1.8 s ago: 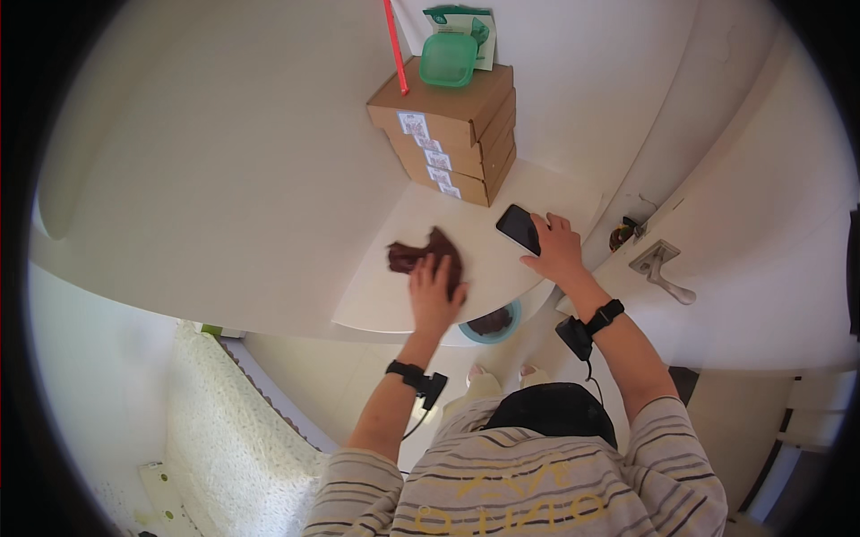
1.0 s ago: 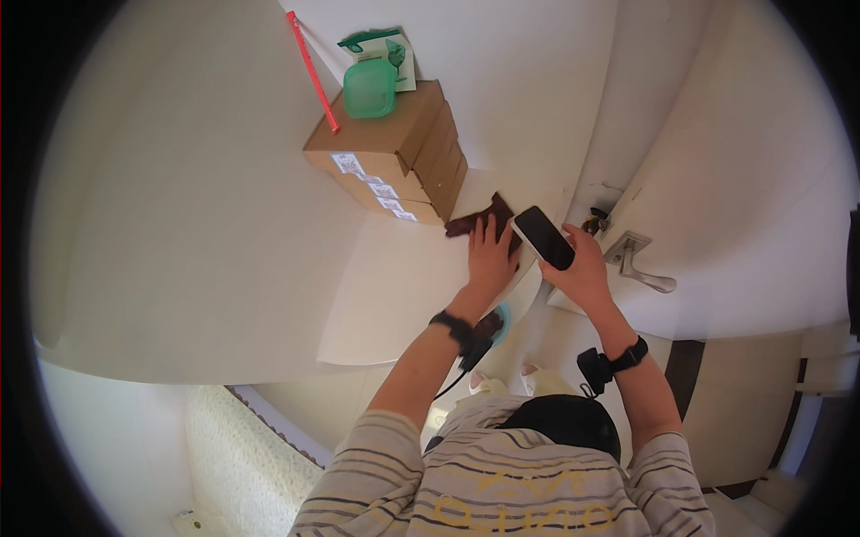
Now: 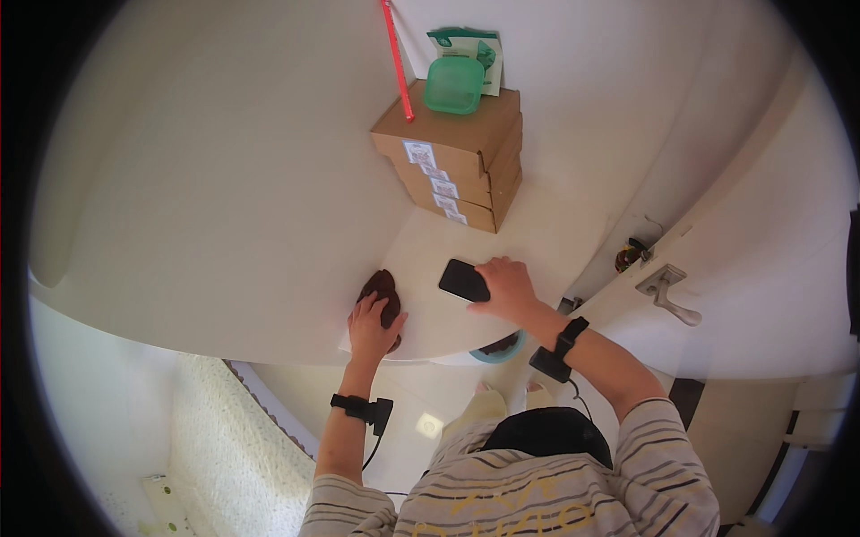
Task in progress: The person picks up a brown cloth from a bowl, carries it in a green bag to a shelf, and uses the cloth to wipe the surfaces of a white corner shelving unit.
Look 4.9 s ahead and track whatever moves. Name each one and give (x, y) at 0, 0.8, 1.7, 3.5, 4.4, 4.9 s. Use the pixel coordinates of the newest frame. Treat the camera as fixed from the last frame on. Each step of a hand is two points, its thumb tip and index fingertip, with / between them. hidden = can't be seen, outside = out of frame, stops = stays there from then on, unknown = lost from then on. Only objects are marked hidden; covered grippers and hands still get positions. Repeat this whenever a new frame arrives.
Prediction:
green plastic container: (454, 85) (447, 93) (409, 253) hidden (409, 262) (409, 262)
long red stick: (398, 62) (409, 38) (371, 220) (379, 268) stops
green and white packet: (469, 54) (461, 55) (409, 220) hidden (402, 223) (402, 223)
stack of cardboard boxes: (451, 158) (451, 158) (451, 158) (505, 145) (563, 410) (381, 471)
left hand: (395, 314)/(383, 295) (449, 97)/(418, 85) (405, 263)/(380, 258) (500, 199)/(474, 148) (540, 519)/(536, 511) outside
right hand: (476, 295)/(482, 264) (463, 85)/(480, 79) (446, 252)/(446, 240) (565, 196)/(529, 191) (580, 409)/(561, 382) (451, 468)/(438, 446)

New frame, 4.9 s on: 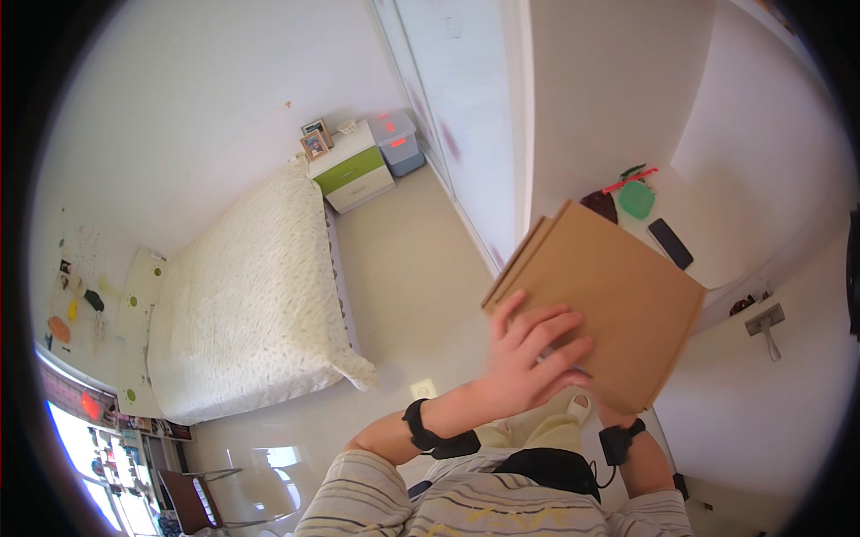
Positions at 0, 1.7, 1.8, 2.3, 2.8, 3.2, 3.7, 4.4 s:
stack of cardboard boxes: (598, 302) (652, 349) (650, 344) (635, 296) (623, 290) (616, 289) (614, 291) hidden
left hand: (584, 384)/(589, 342) (636, 368)/(653, 347) (638, 360)/(653, 339) (623, 312)/(634, 297) unknown
right hand: (602, 362)/(591, 342) (658, 384)/(649, 375) (660, 378)/(651, 370) (653, 324)/(643, 316) (633, 321)/(620, 314) (614, 316)/(608, 318) (639, 312)/(628, 305) (627, 316)/(620, 318)

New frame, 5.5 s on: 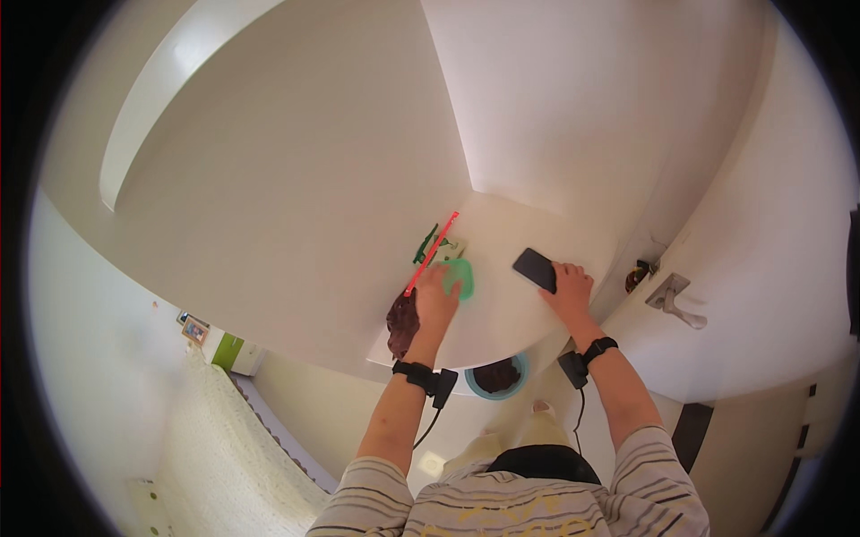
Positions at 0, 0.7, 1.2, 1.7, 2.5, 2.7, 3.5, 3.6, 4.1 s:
green plastic container: (456, 279) (498, 289) (509, 281) stops
long red stick: (431, 254) (431, 254) (431, 254) (444, 235) (470, 243) (436, 231) (600, 370) (601, 378) (562, 353)
green and white packet: (439, 247) (434, 253) (460, 267) (455, 266) (459, 272) (434, 261) (616, 402) (615, 406) (562, 366)
left hand: (465, 289)/(450, 266) (444, 284)/(433, 270) (462, 290)/(458, 282) (440, 283)/(430, 272) (444, 277)/(432, 273) (425, 271)/(415, 272) (552, 404)/(559, 398) (561, 412)/(566, 409) (547, 383)/(547, 384)
right hand: (542, 293)/(554, 266) (503, 302)/(500, 272) (470, 270)/(473, 276) (480, 272)/(481, 265) (486, 267)/(482, 267) (479, 264)/(476, 268) (625, 409)/(616, 409) (619, 411)/(612, 412) (563, 371)/(561, 371)

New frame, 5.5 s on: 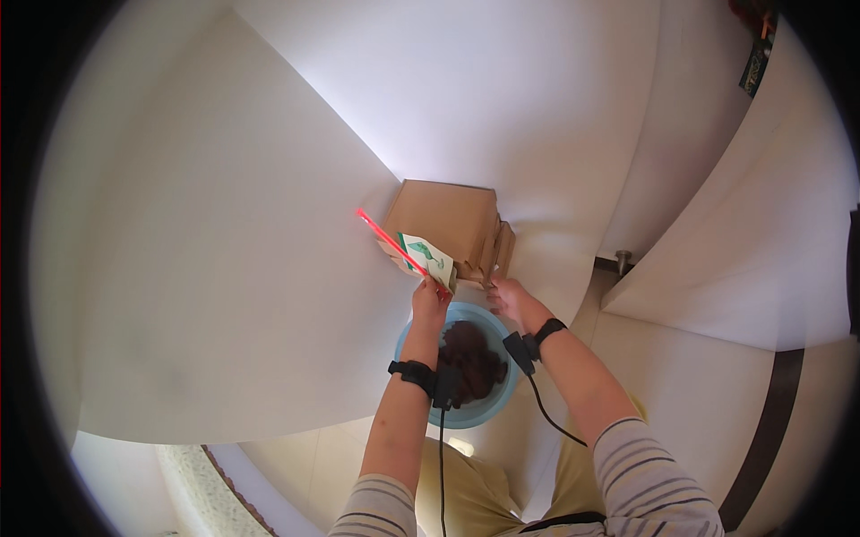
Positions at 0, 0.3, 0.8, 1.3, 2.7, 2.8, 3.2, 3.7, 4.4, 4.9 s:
brown cloth: (112, 308) (112, 308) (112, 308) (112, 308) (112, 308) (112, 308) (106, 280) hidden hidden hidden
green plastic container: hidden hidden hidden hidden (173, 96) (172, 73) (172, 73) (172, 73) hidden hidden
long red stick: (396, 248) (389, 234) (392, 214) (385, 213) hidden hidden hidden hidden hidden hidden
green and white packet: (427, 262) (431, 250) (446, 214) (448, 210) hidden hidden hidden hidden hidden hidden
left hand: (426, 273)/(438, 270) (413, 273)/(426, 272) (397, 251)/(396, 258) (411, 252)/(425, 250) unknown
right hand: (488, 276)/(486, 283) (495, 267)/(494, 270) (462, 225)/(463, 216) (463, 227)/(464, 217) (134, 184)/(148, 79) (110, 208)/(116, 113) (135, 329)/(122, 295) unknown

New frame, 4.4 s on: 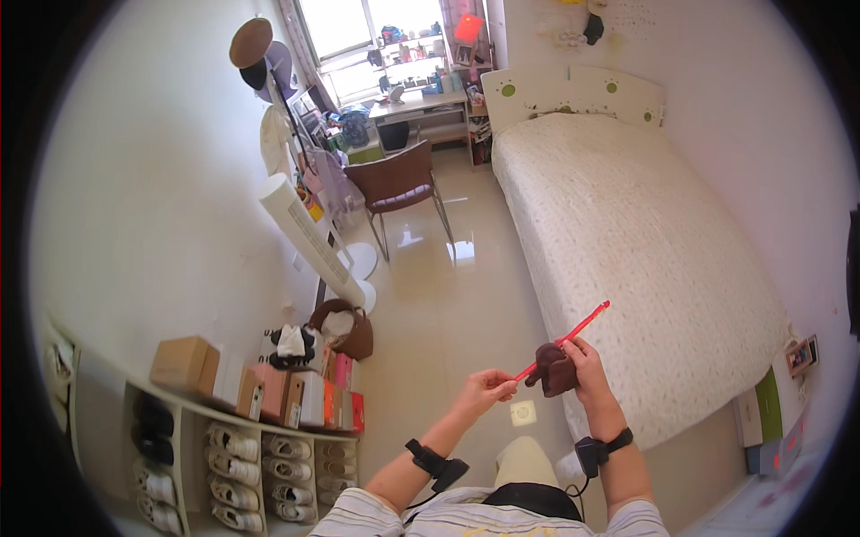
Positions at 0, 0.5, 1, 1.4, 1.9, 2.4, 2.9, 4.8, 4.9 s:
brown cloth: (554, 369) (502, 159) (482, 109) (440, 99) (399, 100) (389, 99) (378, 95) (564, 475) outside
long red stick: (562, 342) (506, 149) (468, 96) (407, 96) (364, 99) (353, 113) hidden hidden hidden
left hand: (511, 384)/(512, 383) (490, 171)/(490, 174) (457, 103)/(457, 104) (404, 100)/(404, 102) (362, 100)/(361, 102) (354, 113)/(347, 114) (384, 98)/(374, 104) (552, 480)/(551, 498) outside
right hand: (564, 342)/(556, 342) (506, 152)/(499, 156) (482, 104)/(478, 109) (439, 97)/(435, 102) (399, 100)/(394, 105) (388, 102)/(385, 107) (375, 100)/(374, 105) (563, 475)/(559, 494) outside

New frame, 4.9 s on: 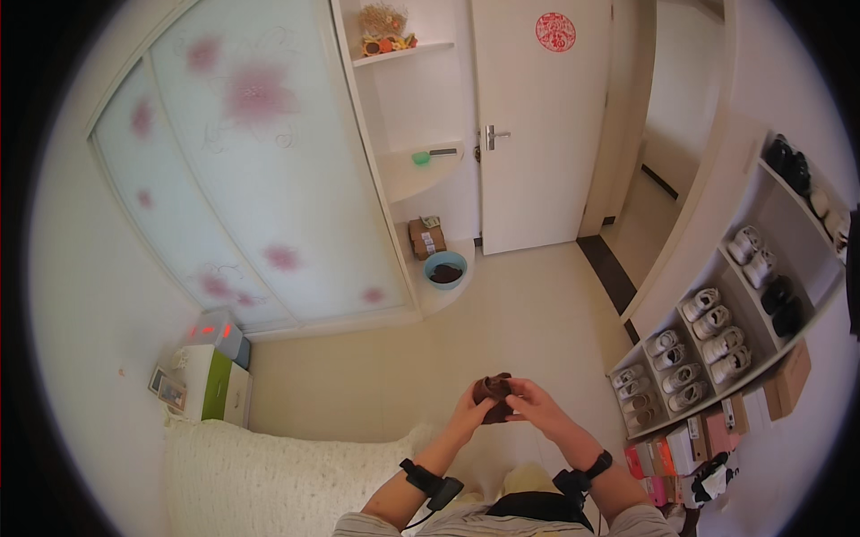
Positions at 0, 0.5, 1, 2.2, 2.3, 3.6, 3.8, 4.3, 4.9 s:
brown cloth: (494, 397) (459, 225) (410, 190) (416, 173) (420, 172) (414, 182) (407, 178) (390, 168) (392, 181)
green plastic container: (421, 158) (421, 158) (421, 158) (463, 152) (465, 154) (448, 145) stops
left hand: (495, 398)/(492, 382) (459, 226)/(453, 220) (421, 192)/(406, 190) (430, 177)/(420, 172) (435, 175)/(425, 170) (425, 187)/(414, 182) (417, 183)/(408, 177) (397, 173)/(388, 170) (403, 189)/(393, 182)
right hand: (508, 398)/(505, 385) (520, 234)/(515, 238) (474, 176)/(473, 179) (469, 157)/(462, 150) (472, 159)/(464, 152) (449, 155)/(449, 142) (452, 158)/(451, 147) (450, 168)/(448, 157) (448, 167)/(448, 156)

